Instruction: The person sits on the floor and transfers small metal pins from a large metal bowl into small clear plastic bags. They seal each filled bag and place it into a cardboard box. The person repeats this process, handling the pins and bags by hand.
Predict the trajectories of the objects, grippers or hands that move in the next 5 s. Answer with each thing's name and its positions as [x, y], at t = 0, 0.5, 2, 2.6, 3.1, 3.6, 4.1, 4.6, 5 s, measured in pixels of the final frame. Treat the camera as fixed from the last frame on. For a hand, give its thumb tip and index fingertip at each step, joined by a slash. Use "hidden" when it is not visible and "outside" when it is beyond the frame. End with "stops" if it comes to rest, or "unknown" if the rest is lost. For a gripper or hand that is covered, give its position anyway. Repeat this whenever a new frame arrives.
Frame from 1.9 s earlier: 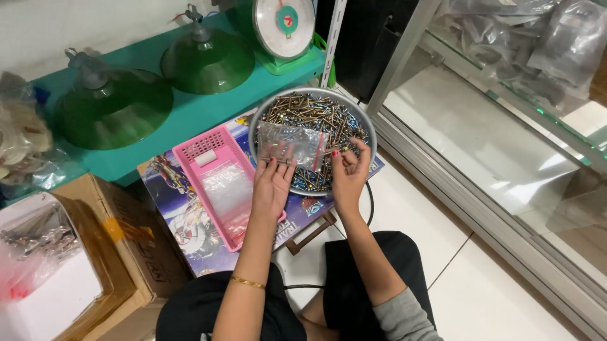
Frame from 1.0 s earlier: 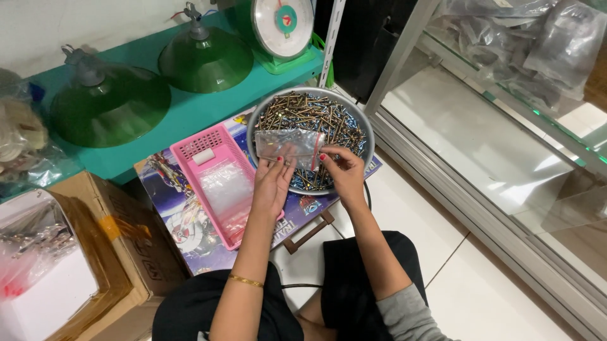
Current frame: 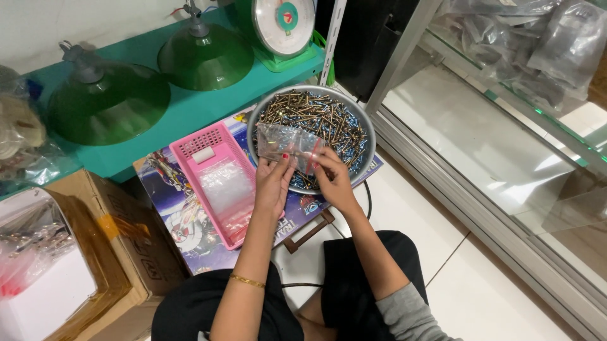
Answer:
small metal pin: hidden hidden hidden hidden hidden hidden [330, 142] [334, 145] [317, 149]
left hand: [286, 155]/[276, 145] [285, 152]/[278, 148] [277, 153]/[277, 141] [272, 154]/[274, 142] stops
right hand: [313, 165]/[303, 158] [305, 170]/[297, 158] [338, 146]/[325, 143] [307, 173]/[310, 166] [305, 175]/[307, 165] [302, 169]/[300, 150] [332, 143]/[332, 131] [346, 144]/[351, 135] [320, 152]/[328, 145]

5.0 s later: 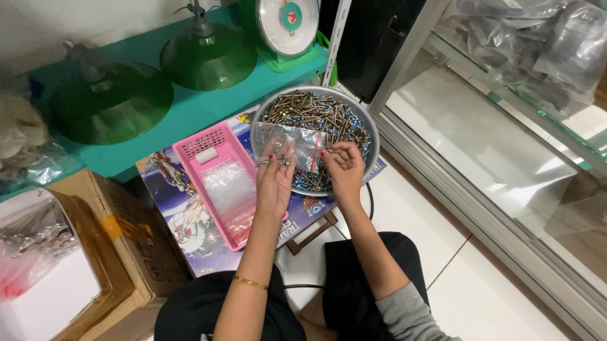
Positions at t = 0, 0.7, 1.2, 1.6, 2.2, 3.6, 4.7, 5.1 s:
small metal pin: [321, 150] [302, 152] hidden hidden hidden hidden hidden hidden
right hand: [323, 153]/[332, 146] [302, 153]/[312, 148] [306, 158]/[302, 153] [311, 162]/[297, 153] [311, 162]/[297, 154] [315, 169]/[314, 160] [331, 171]/[334, 166] [335, 173]/[338, 170]

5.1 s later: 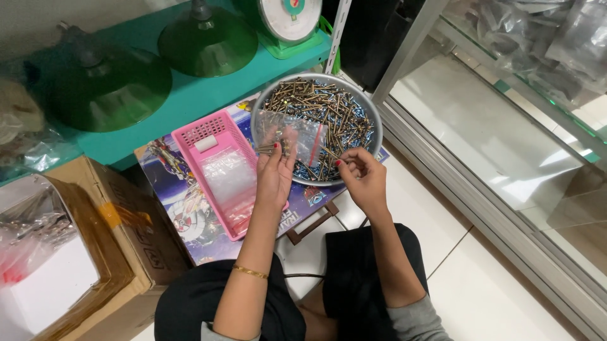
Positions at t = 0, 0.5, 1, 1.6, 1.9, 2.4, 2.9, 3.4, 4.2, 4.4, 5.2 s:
small metal pin: [345, 160] [321, 146] [307, 142] hidden hidden hidden hidden hidden hidden hidden hidden
left hand: [277, 145]/[274, 129] [279, 146]/[276, 130] [280, 148]/[279, 135] [280, 149]/[283, 142] [279, 147]/[282, 144] [279, 149]/[281, 144] [278, 149]/[280, 140] [272, 143]/[277, 131] stops
right hand: [339, 164]/[341, 160] [326, 151]/[323, 142] [316, 146]/[318, 142] [315, 161]/[296, 145] [315, 162]/[295, 145] [319, 164]/[296, 145] [315, 164]/[295, 144] [328, 147]/[325, 132] [336, 143]/[341, 132] [340, 145]/[347, 121] [343, 142]/[338, 127]

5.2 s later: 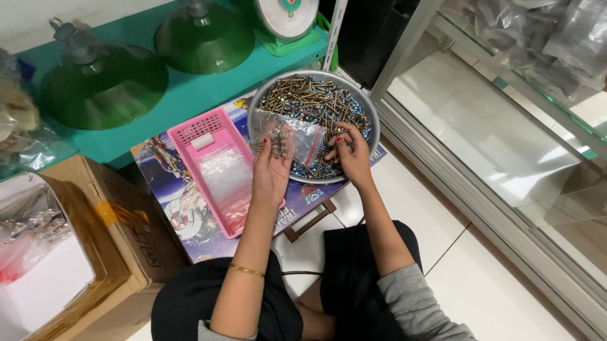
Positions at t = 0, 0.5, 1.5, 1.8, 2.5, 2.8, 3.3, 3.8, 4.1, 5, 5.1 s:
small metal pin: [337, 134] [335, 135] [332, 139] [335, 140] [337, 151] [331, 150] [311, 140] [300, 133] hidden hidden hidden
left hand: [265, 139]/[271, 125] [268, 140]/[271, 125] [268, 139]/[270, 125] [273, 143]/[270, 126] [273, 144]/[269, 128] [273, 143]/[269, 127] [273, 146]/[270, 133] [270, 141]/[277, 136] [268, 141]/[280, 138] stops
right hand: [340, 139]/[335, 123] [338, 140]/[333, 131] [333, 140]/[331, 132] [342, 141]/[344, 135] [347, 154]/[349, 147] [339, 152]/[341, 145] [316, 146]/[314, 134] [310, 138]/[309, 126] [302, 134]/[307, 128] [308, 138]/[300, 131] [315, 136]/[303, 130]

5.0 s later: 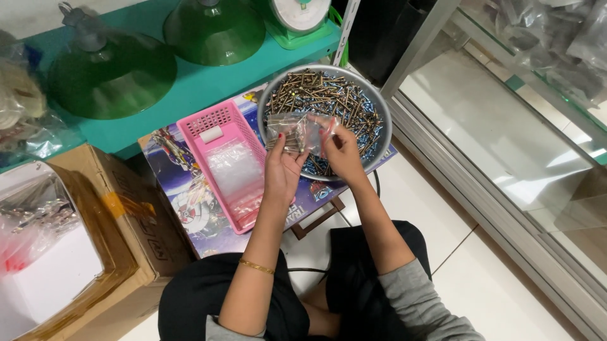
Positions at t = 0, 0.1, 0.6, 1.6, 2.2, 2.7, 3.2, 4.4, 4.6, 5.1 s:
clear zip bag with red seal: [301, 133] [303, 133] [302, 136] [307, 137] [309, 142] [315, 135] [316, 135] [309, 135] stops
left hand: [279, 133]/[291, 128] [283, 133]/[295, 130] [281, 134]/[295, 128] [281, 134]/[287, 128] [290, 138]/[295, 129] [291, 139]/[299, 129] [291, 137]/[299, 126] [284, 135]/[290, 121] stops
right hand: [320, 133]/[313, 126] [327, 132]/[315, 125] [323, 135]/[320, 134] [340, 145]/[320, 150] [317, 147]/[322, 138] [329, 137]/[332, 138] [331, 134]/[321, 129] [376, 128]/[365, 124] [338, 148]/[337, 141] [329, 159]/[330, 154]

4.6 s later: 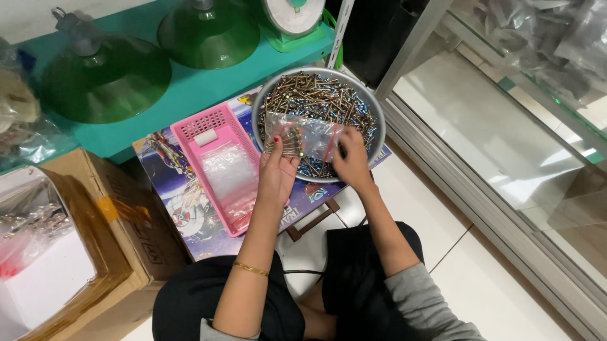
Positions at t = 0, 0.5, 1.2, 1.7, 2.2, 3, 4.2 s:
left hand: [276, 137]/[282, 123] [277, 137]/[282, 123] [276, 135]/[281, 123] [280, 139]/[281, 125] [289, 150]/[282, 126] [283, 147]/[279, 128] [279, 140]/[279, 124]
right hand: [333, 149]/[332, 143] [324, 160]/[326, 156] [346, 138]/[349, 132] [343, 139]/[346, 133] [344, 139]/[347, 134] [357, 136]/[359, 130] [357, 137]/[363, 131]

